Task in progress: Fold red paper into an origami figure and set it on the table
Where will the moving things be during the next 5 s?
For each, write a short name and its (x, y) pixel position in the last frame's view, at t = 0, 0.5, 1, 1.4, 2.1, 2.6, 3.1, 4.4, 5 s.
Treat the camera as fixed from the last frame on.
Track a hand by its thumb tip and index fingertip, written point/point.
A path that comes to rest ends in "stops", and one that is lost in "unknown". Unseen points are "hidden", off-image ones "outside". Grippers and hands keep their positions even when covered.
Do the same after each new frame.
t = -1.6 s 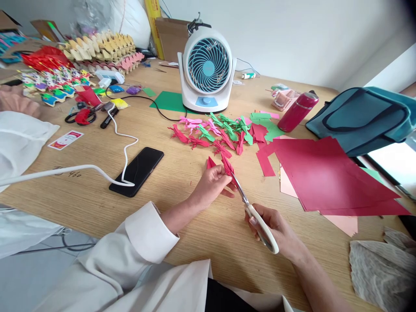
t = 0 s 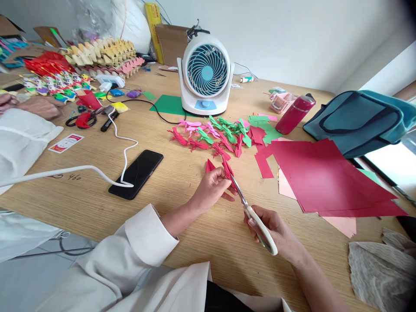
white-handled scissors: (251, 213) (250, 213) (250, 213) (268, 216) (315, 200) stops
red paper origami figure: (228, 170) (227, 170) (228, 170) (225, 170) (248, 194) (252, 202) (250, 201) (246, 212) (244, 211)
left hand: (233, 182)/(230, 181) (234, 182)/(230, 181) (234, 182)/(230, 181) (230, 177)/(226, 177) (243, 203)/(239, 199) (247, 201)/(244, 206) (244, 201)/(242, 202) (239, 217)/(242, 218) (234, 220)/(245, 218)
right hand: (245, 219)/(250, 228) (244, 221)/(247, 228) (244, 219)/(249, 229) (261, 220)/(263, 225) (288, 194)/(284, 193) (253, 201)/(253, 205) (253, 200)/(254, 203) (254, 214)/(254, 218) (248, 212)/(257, 216)

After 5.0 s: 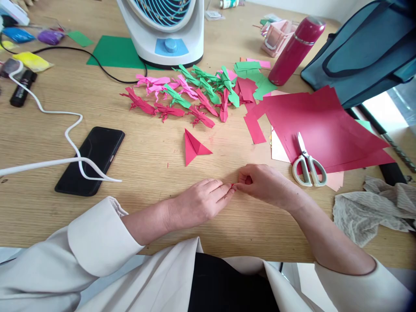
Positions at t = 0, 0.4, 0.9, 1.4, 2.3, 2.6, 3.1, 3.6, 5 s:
right hand: (238, 185)/(247, 188) (248, 185)/(245, 189) (240, 185)/(248, 189) (242, 187)/(243, 190) (246, 199)/(237, 194) (247, 201)/(236, 193) (249, 201)/(240, 200) (245, 194)/(237, 193) (241, 203)/(239, 204)

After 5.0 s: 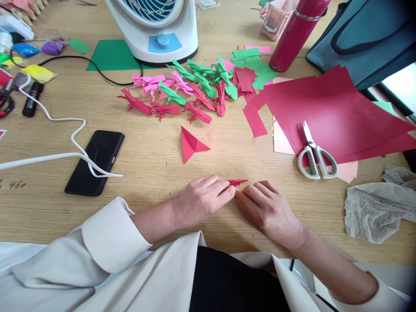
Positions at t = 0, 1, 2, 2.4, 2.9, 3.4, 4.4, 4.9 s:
red paper origami figure: (235, 182) (235, 182) (236, 181) (234, 189) (238, 192) (237, 189) stops
left hand: (227, 191)/(231, 190) (226, 195)/(236, 187) (232, 195)/(236, 188) (226, 193)/(237, 190) (225, 197)/(236, 190) (232, 186)/(235, 182) (230, 183)/(226, 187) (230, 184)/(227, 188)
right hand: (241, 199)/(239, 200) (248, 207)/(238, 198) (250, 204)/(242, 194) (250, 204)/(239, 192) (251, 205)/(237, 193) (250, 208)/(238, 198) (245, 208)/(237, 198) (248, 206)/(238, 198)

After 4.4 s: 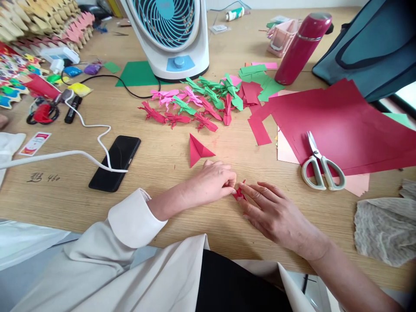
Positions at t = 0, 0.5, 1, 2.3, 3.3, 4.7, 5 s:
left hand: (233, 188)/(228, 192) (232, 189)/(229, 193) (234, 190)/(232, 193) (236, 191)/(233, 194) (232, 198)/(234, 201) (221, 205)/(232, 198) (221, 209)/(234, 197)

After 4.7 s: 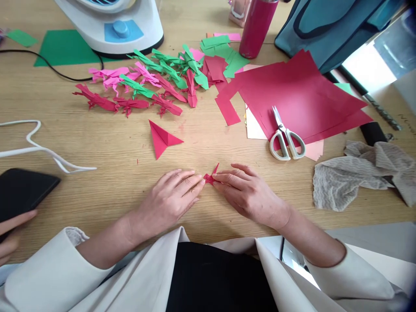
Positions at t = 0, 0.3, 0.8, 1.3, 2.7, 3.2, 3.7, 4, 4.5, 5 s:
red paper origami figure: (211, 178) (210, 178) (211, 176) (211, 178) (221, 159) (219, 154) (219, 158) stops
left hand: (195, 194)/(206, 184) (195, 198)/(207, 183) (202, 198)/(210, 182) (199, 199)/(209, 182) (219, 161)/(217, 164) (214, 154)/(211, 149) (210, 153)/(209, 156) (215, 156)/(214, 157) (211, 160)/(212, 162) (211, 162)/(219, 166)
right hand: (225, 191)/(212, 185) (225, 191)/(212, 185) (225, 192)/(213, 187) (224, 192)/(213, 187) (219, 163)/(221, 166) (217, 155)/(218, 160) (218, 159)/(216, 162) (217, 159)/(218, 163) (217, 161)/(220, 165) (220, 161)/(220, 166)

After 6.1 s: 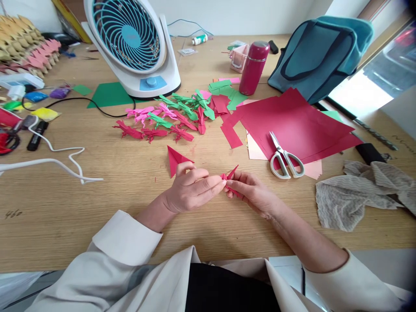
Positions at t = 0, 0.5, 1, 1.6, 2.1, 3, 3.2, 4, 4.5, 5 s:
red paper origami figure: (228, 178) (232, 169) (225, 174) (223, 174) (218, 178) (219, 186) stops
left hand: (213, 183)/(227, 187) (215, 172)/(223, 167) (224, 175)/(219, 178) (225, 176)/(221, 175) (220, 175)/(214, 179) (223, 183)/(217, 188) (224, 183)/(217, 189) (227, 181)/(218, 184) stops
right hand: (224, 181)/(223, 184) (230, 170)/(231, 175) (222, 176)/(223, 178) (225, 174)/(225, 177) (220, 180)/(220, 182) (221, 181)/(224, 185) (221, 182)/(225, 185) (224, 176)/(229, 179) (223, 178)/(229, 180) (224, 180)/(224, 176)

